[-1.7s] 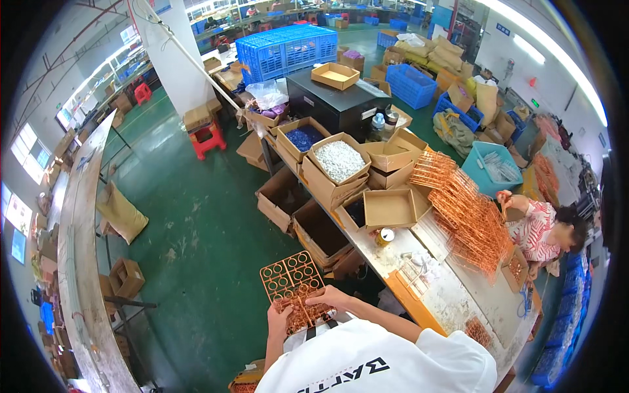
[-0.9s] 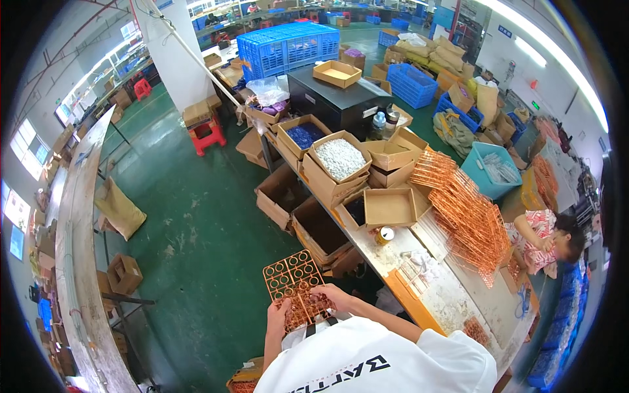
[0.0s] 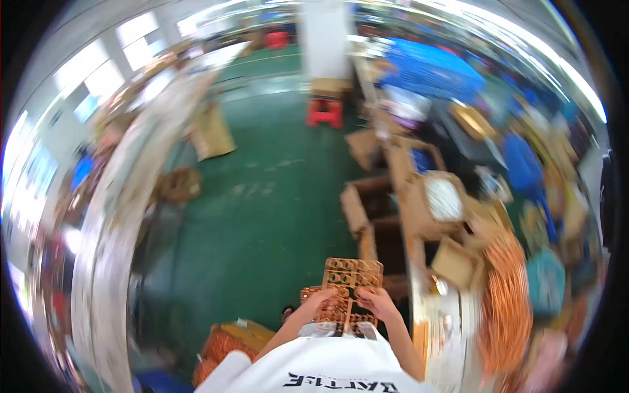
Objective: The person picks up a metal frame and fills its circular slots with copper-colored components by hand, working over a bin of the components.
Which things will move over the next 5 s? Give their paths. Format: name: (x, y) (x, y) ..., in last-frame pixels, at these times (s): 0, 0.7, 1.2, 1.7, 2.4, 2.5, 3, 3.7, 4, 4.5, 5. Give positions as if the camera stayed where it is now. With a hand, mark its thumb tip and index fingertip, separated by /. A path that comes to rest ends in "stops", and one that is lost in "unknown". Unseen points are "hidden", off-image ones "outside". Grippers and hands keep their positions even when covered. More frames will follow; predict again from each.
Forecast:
copper-colored grid frame with rings: (350, 296) (344, 288) (345, 289) (338, 293) (336, 292) (338, 292) (333, 298) (332, 296) (331, 295) (336, 298) (337, 299)
left hand: (332, 292)/(337, 296) (336, 287)/(333, 286) (339, 286)/(335, 285) (329, 295)/(328, 289) (322, 290)/(324, 287) (322, 290)/(324, 287) (315, 284)/(317, 288) (307, 277)/(316, 284) (305, 276)/(314, 284) (316, 283)/(316, 291) (329, 283)/(325, 283)
right hand: (361, 293)/(359, 290) (355, 283)/(356, 280) (361, 283)/(358, 283) (348, 292)/(346, 291) (349, 290)/(348, 292) (349, 289)/(348, 291) (347, 294)/(345, 292) (361, 283)/(355, 294) (357, 282)/(351, 281) (351, 287)/(351, 292) (349, 284)/(350, 287)

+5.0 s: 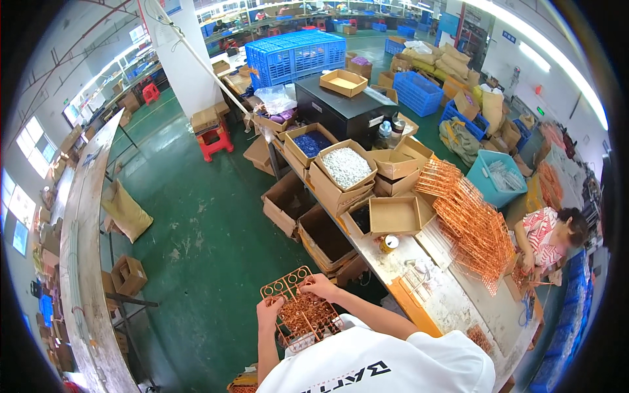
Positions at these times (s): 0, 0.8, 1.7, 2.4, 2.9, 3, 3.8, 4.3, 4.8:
left hand: (283, 298)/(281, 300) (282, 297)/(281, 296) (275, 302)/(276, 300) (274, 294)/(275, 296) (270, 294)/(273, 296) (271, 294)/(272, 295) (269, 291)/(274, 303) (265, 292)/(272, 306) (258, 292)/(269, 306)
right hand: (301, 289)/(303, 291) (301, 288)/(301, 294) (302, 284)/(299, 286) (302, 282)/(303, 284) (303, 276)/(304, 286) (303, 278)/(304, 286) (302, 280)/(310, 288) (310, 270)/(312, 286) (309, 268)/(307, 273)

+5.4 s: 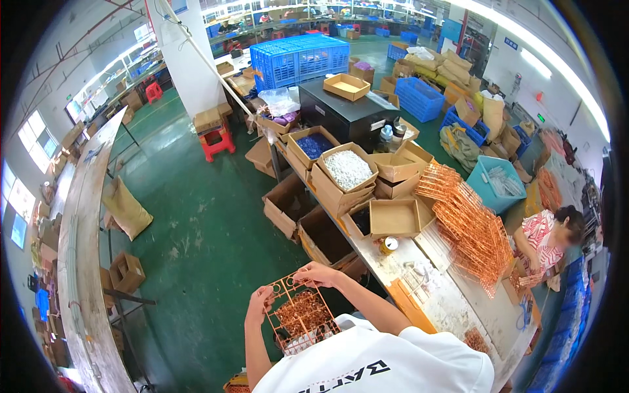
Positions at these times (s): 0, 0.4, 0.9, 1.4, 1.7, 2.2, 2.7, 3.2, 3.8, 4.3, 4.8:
copper-colored grid frame with rings: (300, 312) (301, 313) (302, 307) (299, 324) (286, 339) (290, 336) (289, 339) (316, 344) (332, 355) (321, 347) (305, 333)
left hand: (266, 285)/(268, 294) (276, 287)/(275, 290) (268, 283)/(271, 289) (276, 298)/(278, 305) (258, 323)/(263, 322) (261, 321)/(264, 317) (261, 317)/(268, 319) (300, 328)/(302, 328) (314, 337)/(318, 340) (295, 328)/(301, 330) (278, 319)/(285, 319)
right hand: (296, 276)/(296, 282) (294, 281)/(296, 282) (295, 270)/(300, 279) (294, 289)/(297, 291) (270, 308)/(275, 312) (275, 307)/(276, 308) (279, 302)/(282, 307) (316, 322)/(318, 322) (332, 338)/(334, 338) (318, 327)/(318, 327) (305, 313)/(305, 314)

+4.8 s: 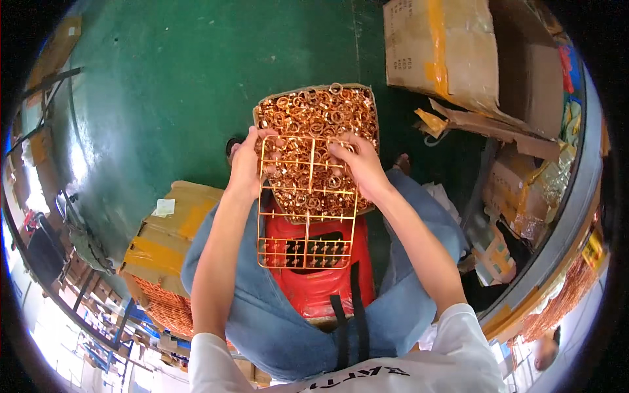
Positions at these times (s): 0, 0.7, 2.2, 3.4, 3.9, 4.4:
copper-colored grid frame with rings: (309, 202) (308, 237) (308, 233) (294, 203) (293, 201) (292, 187)
left hand: (256, 128)/(274, 136) (251, 118)/(259, 119) (270, 129)/(264, 107) (285, 133)/(298, 143) (282, 133)/(295, 139) (267, 122)/(281, 128)
right hand: (334, 147)/(333, 147) (320, 196)/(322, 198) (317, 197)/(321, 200) (333, 162)/(340, 149) (332, 166)/(337, 141) (350, 151)/(343, 122)

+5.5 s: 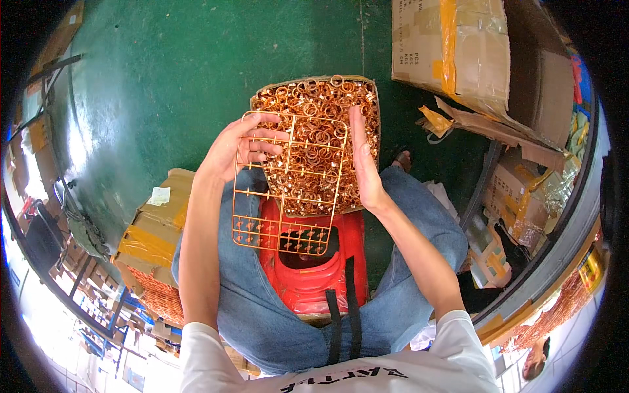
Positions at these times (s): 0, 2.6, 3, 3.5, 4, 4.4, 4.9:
copper-colored grid frame with rings: hidden outside (445, 383) (365, 228) (344, 182) (332, 175) (323, 191)
left hand: (259, 114)/(275, 118) (437, 375)/(423, 362) outside/(428, 387) (326, 266)/(323, 235) (313, 189)/(315, 173) (304, 181)/(301, 159) (284, 172)/(283, 138)
right hand: (366, 146)/(360, 111) outside (472, 382)/(480, 364) (348, 234)/(360, 204) (359, 202)/(372, 186) (347, 180)/(347, 164) (358, 194)/(351, 174)

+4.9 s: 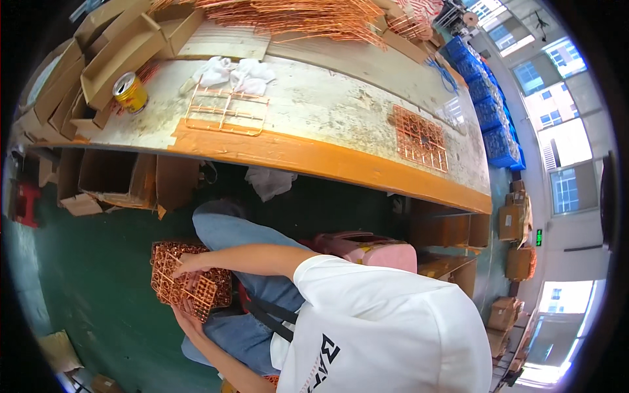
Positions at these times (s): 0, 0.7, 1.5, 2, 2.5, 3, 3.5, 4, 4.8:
copper-colored grid frame with rings: (191, 288) (207, 291) (194, 290) (187, 287) (205, 292) (206, 297) (200, 293) (197, 287) (215, 289)
left hand: (171, 304)/(171, 297) (189, 309)/(189, 306) (194, 300)/(189, 300) (174, 300)/(178, 293) (189, 297)/(187, 296) (193, 305)/(188, 302) (184, 302)/(181, 299) (188, 299)/(188, 300) (184, 291)/(188, 288)
right hand: (176, 277)/(176, 275) (185, 288)/(192, 287) (190, 279)/(187, 280) (175, 265)/(173, 268) (192, 277)/(192, 275) (190, 281)/(192, 285) (186, 279)/(184, 280) (178, 270)/(170, 269) (187, 271)/(189, 270)

